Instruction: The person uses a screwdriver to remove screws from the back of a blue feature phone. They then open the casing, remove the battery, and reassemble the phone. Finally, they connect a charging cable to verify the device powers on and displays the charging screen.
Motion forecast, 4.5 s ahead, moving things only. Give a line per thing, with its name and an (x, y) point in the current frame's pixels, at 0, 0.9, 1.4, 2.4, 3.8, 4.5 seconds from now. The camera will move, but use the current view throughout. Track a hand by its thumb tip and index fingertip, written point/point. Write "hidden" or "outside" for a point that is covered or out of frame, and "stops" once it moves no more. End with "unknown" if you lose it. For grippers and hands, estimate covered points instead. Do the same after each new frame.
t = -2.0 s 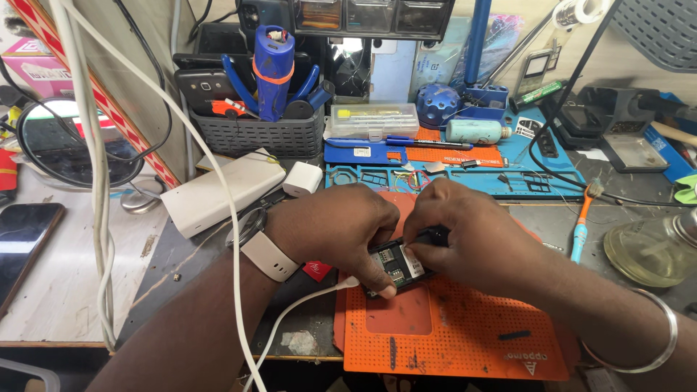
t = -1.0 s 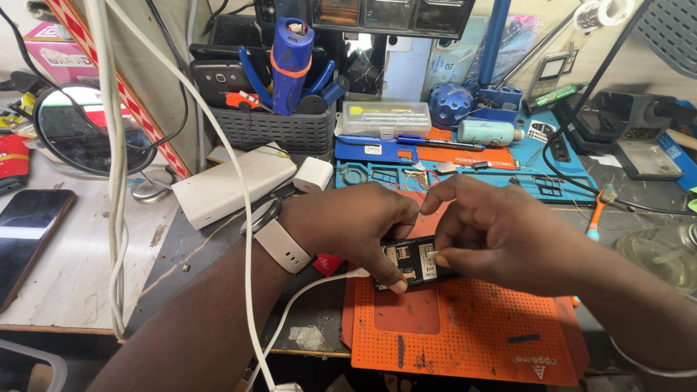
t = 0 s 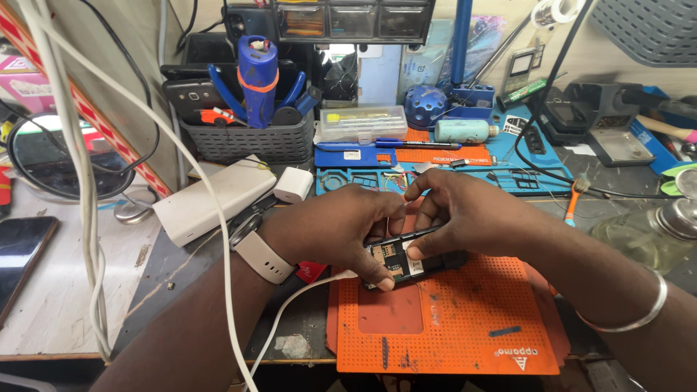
blue feature phone with open black back: (414, 257) (423, 260) (420, 258) (423, 246) stops
left hand: (386, 295)/(389, 237) (394, 291)/(397, 242) (393, 289)/(398, 238) (392, 250)/(386, 236) (394, 254)/(386, 240) (397, 240)/(388, 229)
right hand: (408, 255)/(408, 202) (406, 253)/(395, 206) (399, 248)/(399, 208) (413, 235)/(406, 198) stops

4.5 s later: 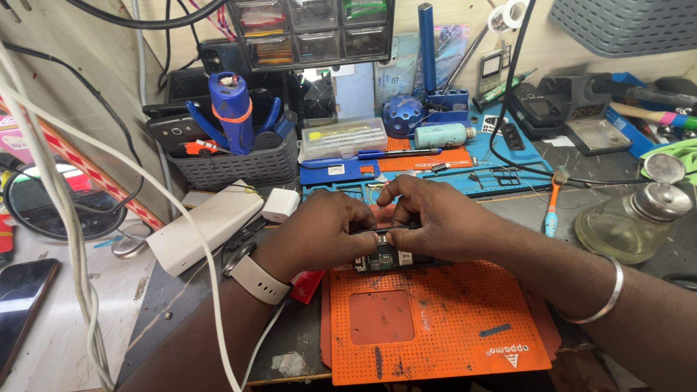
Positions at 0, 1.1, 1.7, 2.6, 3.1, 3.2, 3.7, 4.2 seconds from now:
blue feature phone with open black back: (401, 250) (403, 247) (407, 252) (406, 250) (407, 249) (407, 250) (406, 249) (372, 256)
left hand: (375, 245)/(367, 235) (368, 251)/(374, 240) (367, 256)/(375, 245) (368, 253)/(374, 245) (366, 255)/(371, 244) (369, 254)/(373, 243) (367, 254)/(374, 242) (349, 243)/(370, 235)
right hand: (390, 240)/(385, 206) (430, 185)/(425, 162) (426, 197)/(408, 182) (428, 193)/(401, 179) (411, 189)/(395, 165) (414, 182)/(401, 162) (419, 199)/(397, 174) (376, 254)/(359, 231)

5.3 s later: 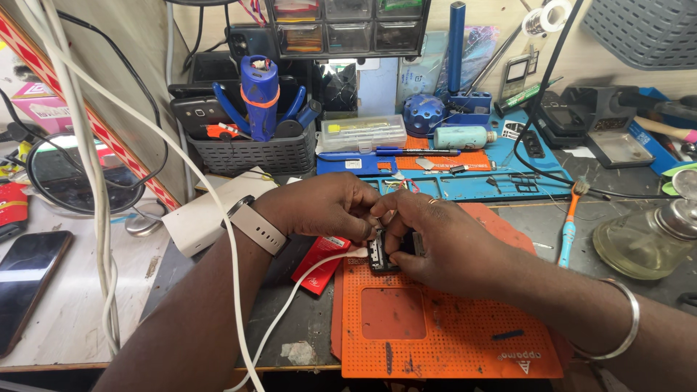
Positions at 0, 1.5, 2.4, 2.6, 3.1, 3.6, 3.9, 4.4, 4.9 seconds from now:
blue feature phone with open black back: (393, 252) (390, 251) (426, 253) (426, 253) (426, 253) (438, 253) (404, 204) (393, 208) (400, 204)
red phone battery: (320, 264) (320, 264) (321, 264) (318, 250) (411, 219) (445, 170) (472, 137) (410, 190) (400, 203)
white charging cable: (286, 305) (286, 305) (286, 305) (286, 305) (286, 305) (286, 305) (313, 303) (314, 297) (317, 293)
left hand: (369, 238)/(377, 235) (364, 240)/(379, 234) (340, 255)/(329, 222) (345, 231)/(328, 216) (392, 173)/(392, 182) (431, 286)/(429, 228) (399, 197)/(409, 197) (371, 141)/(413, 176) (403, 184)/(410, 177)
right hand: (395, 261)/(377, 218) (400, 276)/(369, 219) (423, 212)/(421, 152) (423, 210)/(424, 151) (406, 215)/(392, 182) (458, 150)/(463, 144) (498, 119)/(503, 113) (426, 181)/(427, 166) (421, 194)/(423, 168)

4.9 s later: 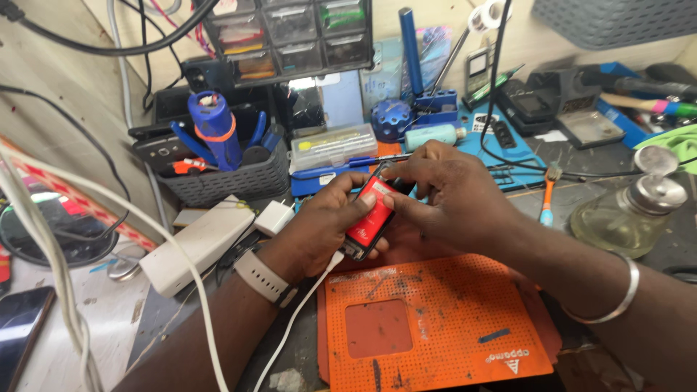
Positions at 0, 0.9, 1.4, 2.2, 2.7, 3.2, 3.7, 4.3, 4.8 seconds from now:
blue feature phone with open black back: (369, 215) (379, 211) (375, 209) (324, 194) (356, 206) (355, 215) (364, 225) stops
white charging cable: (293, 317) (293, 304) (294, 303) (284, 309) (302, 323) (292, 332) (298, 342) (296, 344) (292, 347)
left hand: (372, 193)/(380, 185) (373, 203)/(383, 191) (371, 204)/(380, 184) (334, 153)/(337, 184) (359, 224)/(357, 177) (367, 231)/(364, 188) (366, 204)/(370, 198) (373, 220)/(369, 193) (377, 219)/(369, 193)
right hand: (389, 201)/(388, 175) (407, 159)/(422, 130) (393, 196)/(400, 160) (427, 255)/(425, 225) (416, 252)/(411, 222) (406, 254)/(405, 221) stops

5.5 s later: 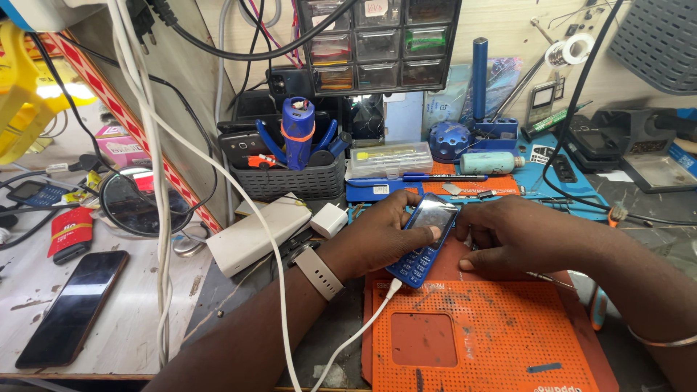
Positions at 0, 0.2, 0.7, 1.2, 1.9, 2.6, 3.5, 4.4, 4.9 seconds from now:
blue feature phone with open black back: (423, 242) (423, 240) (423, 240) (425, 242) (424, 244) (425, 245) (420, 241) (425, 232) (435, 236)
white charging cable: (351, 340) (348, 338) (347, 335) (353, 336) (367, 325) (366, 327) (356, 328) (358, 313) (353, 314)
left hand: (437, 233)/(427, 205) (430, 237)/(421, 206) (427, 256)/(428, 195) (427, 260)/(420, 195) (433, 264)/(420, 199) (432, 264)/(421, 198) (431, 225)/(430, 220) (425, 253)/(441, 200) (437, 273)/(448, 210)

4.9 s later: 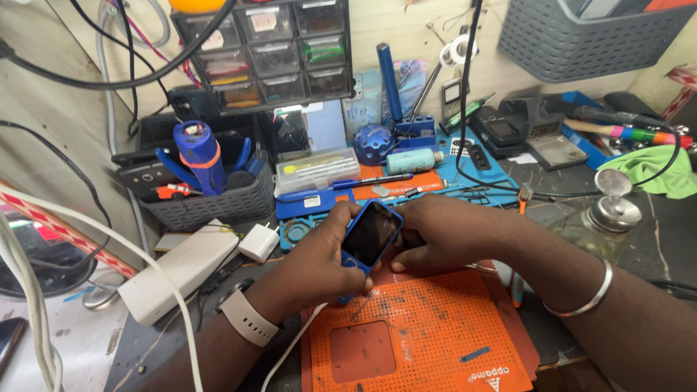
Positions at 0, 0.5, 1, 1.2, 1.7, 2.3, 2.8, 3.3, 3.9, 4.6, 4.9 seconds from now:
right hand: (401, 273)/(392, 246) (402, 272)/(407, 244) (400, 272)/(405, 243) (401, 270)/(404, 243) (399, 270)/(388, 238) (396, 272)/(390, 241) (398, 272)/(393, 242) (395, 272)/(390, 243) (399, 272)/(390, 247) (399, 271)/(393, 242) (401, 271)/(396, 243)

